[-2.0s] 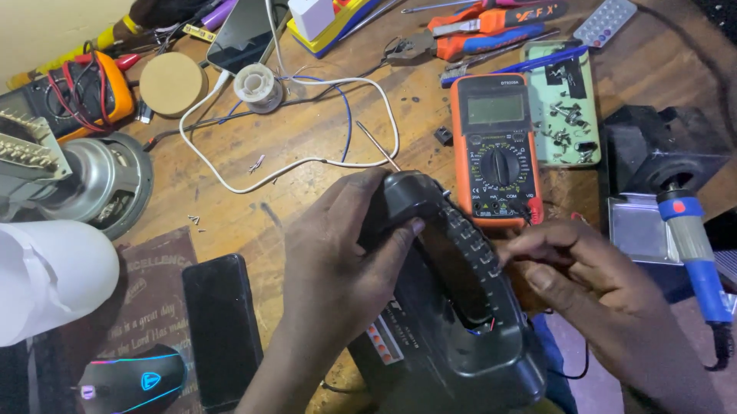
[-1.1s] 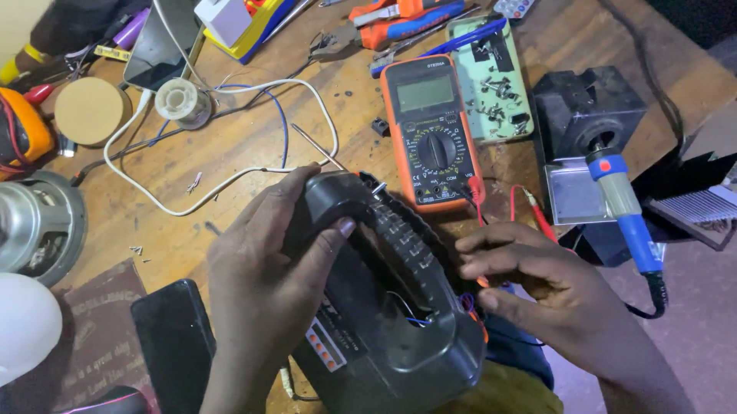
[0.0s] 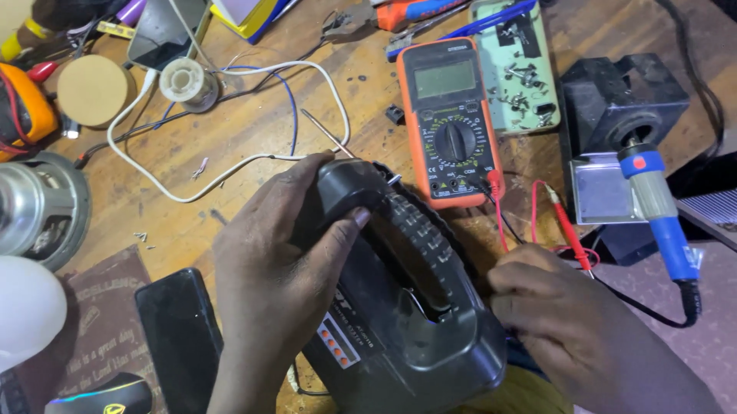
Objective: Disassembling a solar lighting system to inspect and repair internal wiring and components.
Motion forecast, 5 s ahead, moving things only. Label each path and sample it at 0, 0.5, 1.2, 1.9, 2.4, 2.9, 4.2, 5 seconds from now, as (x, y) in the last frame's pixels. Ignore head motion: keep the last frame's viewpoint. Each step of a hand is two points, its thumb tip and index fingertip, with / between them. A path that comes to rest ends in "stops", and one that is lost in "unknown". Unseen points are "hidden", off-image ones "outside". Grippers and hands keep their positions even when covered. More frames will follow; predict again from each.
black casing cover with handle: (391, 293) (394, 290) (369, 303) (367, 309) (382, 313) (387, 303) (392, 293) (389, 293)
solar light body with battery: (440, 230) (446, 231) (423, 248) (417, 233) (435, 242) (438, 228) stops
small orange wired switch: hidden hidden hidden hidden (522, 278) (507, 266) (483, 256) (479, 260)
left hand: (362, 215)/(330, 161) (362, 210)/(329, 155) (332, 240)/(302, 178) (337, 232)/(312, 177) (358, 234)/(333, 176) (363, 223)/(339, 166) stops
right hand: (515, 306)/(472, 327) (516, 340)/(504, 341) (505, 316)/(477, 292) (482, 335)/(443, 356) (518, 300)/(479, 280) (496, 279)/(492, 257) (484, 266)/(480, 246) (484, 275)/(480, 259)

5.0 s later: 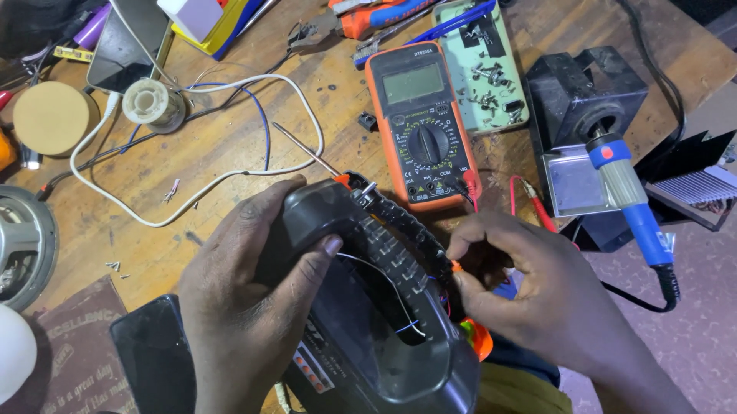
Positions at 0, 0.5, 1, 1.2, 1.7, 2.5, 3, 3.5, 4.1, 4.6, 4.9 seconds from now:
black casing cover with handle: (363, 313) (363, 313) (366, 315) (367, 314) (366, 314) (361, 311) (362, 311) (364, 314) (247, 363) (216, 393) (205, 395)
solar light body with battery: (411, 241) (411, 241) (411, 241) (411, 241) (411, 241) (411, 241) (411, 241) (411, 241) (351, 316) (349, 318) (346, 311)
left hand: (334, 241)/(301, 186) (333, 239)/(299, 184) (334, 241)/(300, 185) (336, 242)/(302, 187) (335, 241)/(300, 185) (334, 237)/(300, 182) (334, 240)/(302, 181) (328, 244)/(294, 188) (217, 369)/(178, 287) (108, 380)/(111, 325) (85, 338)/(126, 308)
right hand: (463, 283)/(456, 267) (461, 281)/(460, 271) (467, 279)/(468, 267) (463, 283)/(457, 273) (462, 285)/(454, 269) (464, 278)/(442, 254) (462, 285)/(456, 259) (466, 280)/(460, 275) (466, 292)/(440, 264) stops

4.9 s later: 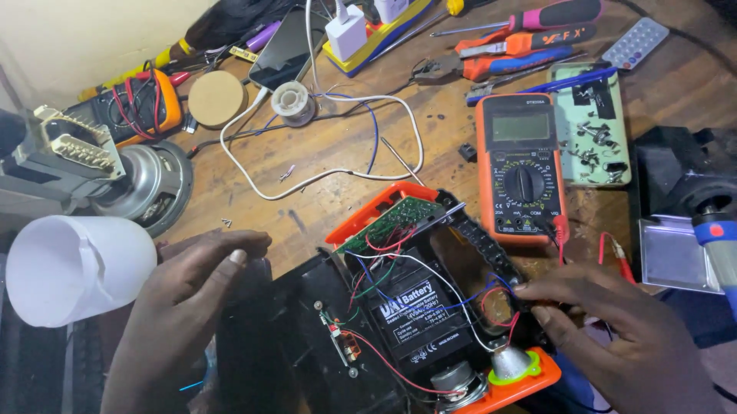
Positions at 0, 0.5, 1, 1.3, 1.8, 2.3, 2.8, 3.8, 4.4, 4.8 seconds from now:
black casing cover with handle: (294, 339) (313, 360) stops
solar light body with battery: (428, 305) (427, 300) (416, 301) (426, 312) (398, 289) (398, 285) (400, 283) (412, 302) (416, 306) (404, 308)
small orange wired switch: (530, 301) (542, 291) (537, 291) (536, 303) (490, 270) (491, 270) (494, 271) (505, 291) (513, 302) (525, 313)
orange panel with green circuit board: (383, 216) (383, 216) (383, 216) (383, 216) (392, 188) (389, 182) (396, 180) (408, 196) (401, 209) (377, 211)
left hand: (243, 257)/(269, 246) outside/(584, 406) unknown
right hand: (545, 313)/(522, 292) (543, 301)/(531, 284) (538, 296)/(528, 279) (530, 313)/(518, 298) (480, 275)/(478, 268) (482, 275)/(478, 266) (483, 274)/(480, 266) (493, 306)/(490, 254) (498, 313)/(496, 264) (526, 266)/(508, 235)

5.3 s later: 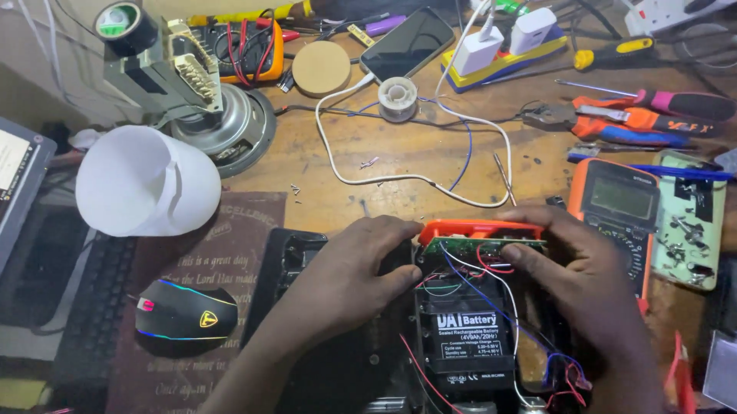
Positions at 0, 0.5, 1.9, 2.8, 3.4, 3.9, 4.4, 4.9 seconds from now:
solar light body with battery: (474, 331) (468, 332) (477, 336) (478, 338) (470, 342) (471, 336) (493, 331) (503, 331)
orange panel with green circuit board: (481, 238) (479, 243) (486, 245) (482, 245) (477, 250) (484, 245) (501, 240) (505, 239)
left hand: (418, 274)/(424, 227) (413, 266)/(419, 232) (425, 259)/(455, 243) (395, 250)/(436, 238) (424, 235)/(412, 262) (438, 240)/(448, 247) (451, 235)/(456, 236) (459, 236)/(462, 234)
right hand: (506, 250)/(499, 221) (514, 257)/(519, 227) (518, 258)/(521, 228) (515, 258)/(517, 227) (517, 259)/(514, 232) (509, 258)/(500, 224) (583, 220)/(580, 214) (591, 225)/(584, 219)

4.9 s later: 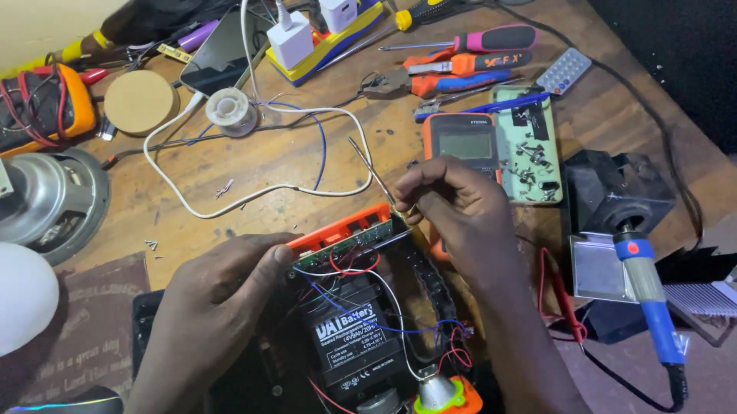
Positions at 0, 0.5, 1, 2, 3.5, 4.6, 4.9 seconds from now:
left hand: (286, 254)/(303, 245) (289, 252)/(303, 244) (289, 248)/(303, 245) (284, 250)/(299, 248) (294, 256)/(308, 251) (304, 256)/(317, 245) (306, 252)/(317, 240)
right hand: (415, 194)/(404, 192) (395, 200)/(382, 198) (389, 200)/(382, 202) (379, 216)/(375, 207) (379, 215)/(377, 219) (378, 215)/(377, 218) (389, 205)/(383, 209)

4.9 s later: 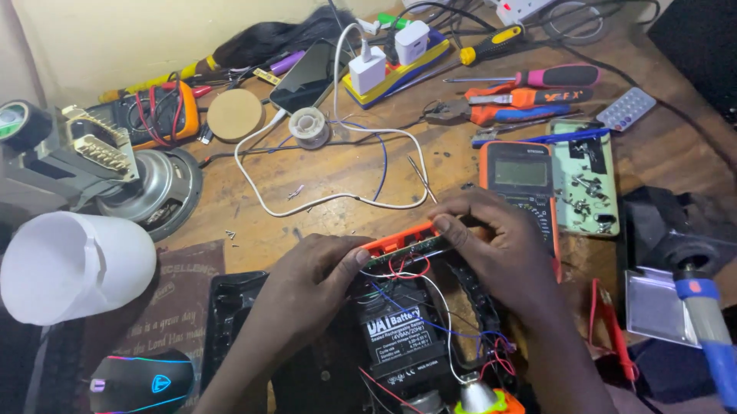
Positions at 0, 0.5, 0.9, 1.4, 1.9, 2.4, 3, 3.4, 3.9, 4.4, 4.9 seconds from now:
solar light body with battery: (408, 331) (424, 316) (413, 324) (414, 328) (408, 330) (405, 334) (407, 333) (408, 332) stops
small orange wired switch: (508, 346) (508, 346) (529, 366) (578, 367) (579, 386) (581, 407) (557, 385) (541, 335) (558, 356) (541, 344) (533, 350)
left hand: (364, 251)/(371, 243) (458, 365)/(474, 324) (457, 377)/(461, 370) (463, 393)/(474, 391) outside/(462, 407) (459, 409)/(456, 404) (442, 392)/(442, 396) (466, 391)/(453, 397) (493, 392)/(474, 388) (494, 395)/(489, 380) (493, 397)/(499, 386)
right hand: (442, 216)/(436, 220) (548, 359)/(526, 342) (538, 367)/(514, 347) (591, 366)/(563, 361) (526, 402)/(496, 357) (530, 407)/(513, 388) (526, 381)/(504, 373) (520, 343)/(501, 326) (532, 358)/(523, 353) (531, 350)/(518, 338) (518, 358)/(510, 342)

